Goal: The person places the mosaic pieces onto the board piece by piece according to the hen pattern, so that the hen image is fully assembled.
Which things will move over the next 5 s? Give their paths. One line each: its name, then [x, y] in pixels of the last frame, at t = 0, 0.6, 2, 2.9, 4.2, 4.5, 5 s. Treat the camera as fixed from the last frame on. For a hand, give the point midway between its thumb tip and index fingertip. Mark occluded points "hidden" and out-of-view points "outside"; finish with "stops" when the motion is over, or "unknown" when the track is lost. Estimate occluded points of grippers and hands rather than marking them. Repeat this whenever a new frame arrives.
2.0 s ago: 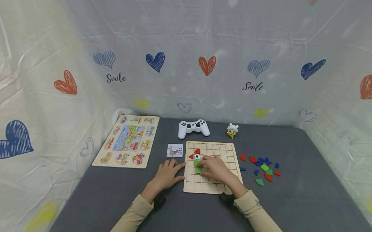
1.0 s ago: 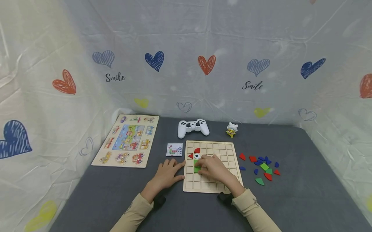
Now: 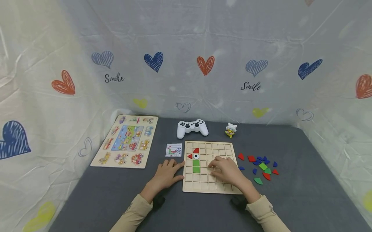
dark green quarter-circle tile: [258, 181] hidden [259, 181] [253, 183] [224, 172] [218, 172] [207, 173]
right hand: [208, 172] [223, 171] [256, 183] [252, 185] [224, 174] [218, 173] [207, 175]

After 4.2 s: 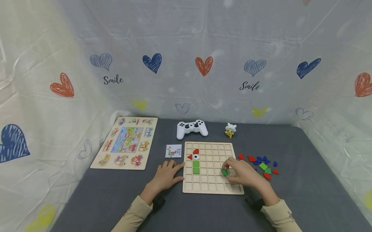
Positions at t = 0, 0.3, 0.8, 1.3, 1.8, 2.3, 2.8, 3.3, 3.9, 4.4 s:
dark green quarter-circle tile: [224, 172] [218, 172] [207, 174] [199, 176] [197, 178] stops
right hand: [224, 174] [217, 174] [206, 175] [199, 178] [195, 180] [196, 180] [200, 178] [215, 173] [240, 170] [259, 168]

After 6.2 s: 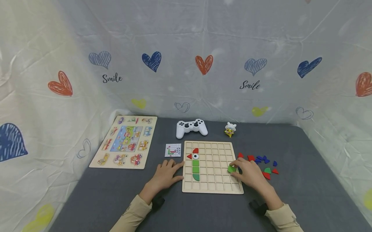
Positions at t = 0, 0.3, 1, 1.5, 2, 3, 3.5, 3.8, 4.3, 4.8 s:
light green square tile: [231, 169] [222, 171] [206, 177] stops
right hand: [229, 171] [220, 173] [203, 178] [200, 179] [202, 179] [238, 170] [260, 170] [266, 172] [266, 170] [261, 168]

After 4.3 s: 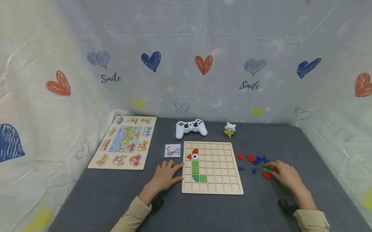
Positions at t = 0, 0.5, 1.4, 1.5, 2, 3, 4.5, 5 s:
dark green quarter-circle tile: [266, 169] [264, 167] [256, 166] [253, 166] [239, 169] [219, 174] [210, 179] [210, 178]
right hand: [265, 170] [261, 168] [254, 167] [251, 167] [236, 170] [216, 176] [209, 178] [211, 177]

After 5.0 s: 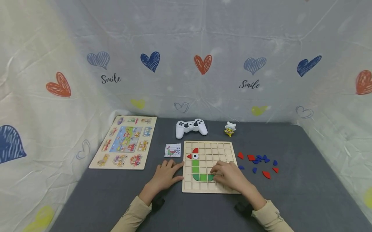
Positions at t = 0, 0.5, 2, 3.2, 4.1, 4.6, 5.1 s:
red quarter-circle tile: [241, 156] [241, 156] [241, 157] [230, 158] [211, 167] [206, 169] [204, 170]
right hand: [211, 176] [224, 167] [240, 158] [228, 159] [210, 168] [205, 170] [203, 171]

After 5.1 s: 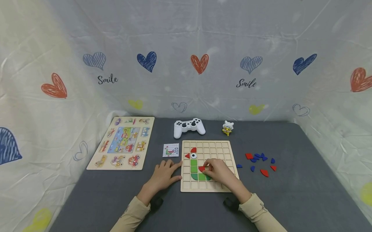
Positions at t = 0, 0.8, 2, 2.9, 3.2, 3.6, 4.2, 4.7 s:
red quarter-circle tile: [249, 156] [249, 156] hidden [249, 155] [249, 155] [246, 156] [234, 156] [220, 162]
right hand: [201, 170] [201, 169] [232, 158] [246, 156] [247, 157] [245, 156] [232, 157] [217, 164]

